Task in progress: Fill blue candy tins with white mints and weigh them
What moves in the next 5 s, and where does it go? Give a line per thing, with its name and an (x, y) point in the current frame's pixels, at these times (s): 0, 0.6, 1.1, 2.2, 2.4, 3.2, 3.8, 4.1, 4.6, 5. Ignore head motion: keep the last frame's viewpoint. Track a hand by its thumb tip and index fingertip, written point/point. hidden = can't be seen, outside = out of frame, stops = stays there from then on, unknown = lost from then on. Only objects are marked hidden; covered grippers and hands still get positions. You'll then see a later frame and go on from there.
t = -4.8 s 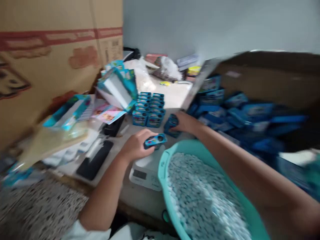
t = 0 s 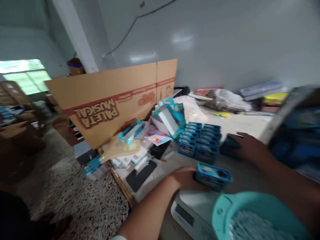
blue candy tin: (213, 177) (212, 178) (213, 178) (214, 181) (215, 182) (230, 173) (233, 172) (233, 169) (230, 163) (234, 162)
blue candy tin: (230, 147) (230, 145) (235, 154) (248, 170) (260, 165) stops
left hand: (211, 189)/(211, 180) (209, 192)/(211, 183) (209, 192)/(213, 184) (205, 192)/(208, 179) (205, 191)/(210, 182) (197, 178)/(199, 180) (200, 175)/(195, 183) (200, 176)/(194, 182) (201, 176)/(196, 183) (200, 177)/(198, 182)
right hand: (230, 145)/(228, 136) (229, 151)/(230, 132) (229, 162)/(232, 147) (221, 156)/(215, 149) (213, 182)/(202, 164) (231, 173)/(228, 161) (225, 169)/(229, 156) (227, 170)/(226, 150) (231, 171)/(228, 147) (232, 167)/(228, 145)

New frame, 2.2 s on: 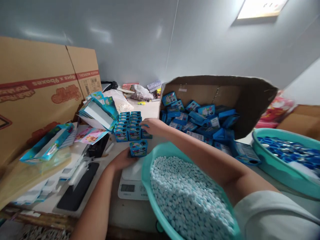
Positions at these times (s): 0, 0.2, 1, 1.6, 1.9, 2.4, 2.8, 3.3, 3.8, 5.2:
blue candy tin: (138, 149) (138, 148) (146, 138) (147, 136) (147, 135) (146, 132) (147, 131) (147, 130) (146, 130) (147, 133)
blue candy tin: (146, 131) (144, 126) (144, 126) (144, 126) (144, 126) (144, 126) (144, 126) (144, 126) (144, 126) (145, 120)
left hand: (138, 159)/(139, 149) (138, 158)/(140, 151) (133, 152)/(135, 153) stops
right hand: (142, 130)/(138, 126) (140, 149)/(133, 141) (149, 138)/(147, 132) (146, 138)/(146, 128) (147, 138)/(145, 125) (149, 137)/(145, 123) (149, 135)/(145, 122) (149, 134)/(145, 121) (145, 133)/(145, 120) (148, 123)/(149, 121)

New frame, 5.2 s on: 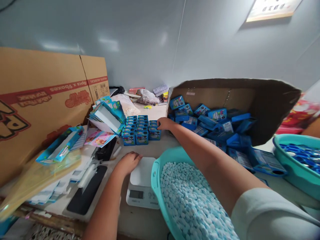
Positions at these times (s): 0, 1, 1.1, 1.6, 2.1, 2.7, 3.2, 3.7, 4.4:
left hand: (141, 155)/(140, 160) (141, 156)/(140, 160) (141, 156)/(140, 160) (141, 156)/(141, 160) (141, 156)/(141, 159) (140, 156)/(139, 161) (139, 156)/(137, 160) (138, 155)/(135, 158) (202, 177)/(186, 156)
right hand: (156, 127)/(157, 125) (158, 132)/(157, 131) (159, 132)/(156, 130) (153, 124)/(154, 122) (151, 124)/(152, 122) (190, 131)/(190, 123) (189, 146)/(192, 139) (195, 146)/(198, 144) (205, 125)/(192, 142)

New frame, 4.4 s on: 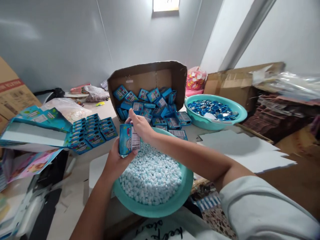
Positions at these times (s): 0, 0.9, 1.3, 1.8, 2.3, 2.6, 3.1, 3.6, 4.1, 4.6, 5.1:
blue candy tin: (129, 139) (131, 150) (132, 145) (129, 139) (131, 142) (131, 142) (132, 142) (128, 141) (128, 145) (131, 149) (132, 150)
handful of white mints: hidden hidden hidden hidden hidden hidden hidden (136, 168) (143, 138) (142, 129) (142, 129)
left hand: (136, 148)/(127, 137) (134, 153)/(127, 144) (133, 149)/(126, 144) (134, 142)/(125, 139) (134, 147)/(126, 142) (134, 146)/(126, 142) (134, 147)/(127, 142) (132, 145)/(125, 141) (131, 148)/(127, 143) (133, 151)/(130, 147) (135, 152)/(132, 148)

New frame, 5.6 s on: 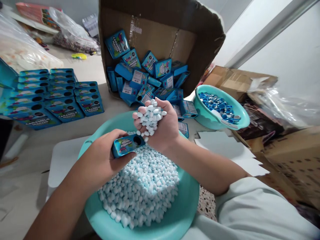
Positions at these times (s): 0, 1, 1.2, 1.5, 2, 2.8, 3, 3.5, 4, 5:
blue candy tin: (129, 145) (127, 142) (127, 143) (125, 143) (124, 142) (121, 137) (121, 138) (115, 137) (115, 136) (97, 130)
handful of white mints: (150, 118) (148, 119) (149, 121) (142, 126) (136, 132) hidden hidden hidden hidden hidden
left hand: (136, 150)/(129, 138) (135, 149)/(127, 137) (135, 148)/(127, 137) (134, 150)/(127, 138) (133, 147)/(127, 135) (131, 143)/(123, 135) (130, 141)/(123, 133) (128, 140)/(120, 128) (127, 141)/(117, 130) (116, 130)/(93, 115)
right hand: (152, 95)/(149, 103) (151, 95)/(147, 108) (151, 93)/(145, 106) (147, 91)/(142, 110) (148, 89)/(141, 106) (145, 98)/(126, 137) (134, 109)/(122, 134) (118, 129)/(105, 130) (118, 123)/(119, 126) (112, 141)/(110, 145)

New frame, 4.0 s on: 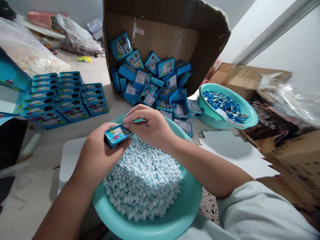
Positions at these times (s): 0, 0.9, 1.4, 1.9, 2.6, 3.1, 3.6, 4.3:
blue candy tin: (119, 135) (103, 129) (120, 137) (107, 130) (112, 128) (114, 130) (116, 131) (116, 132)
left hand: (131, 140)/(121, 129) (121, 129)/(100, 116) (126, 137)/(119, 114) (123, 131)/(94, 108) (123, 132)/(110, 115) (124, 132)/(112, 117) stops
right hand: (122, 122)/(123, 125) (116, 140)/(115, 144) unknown

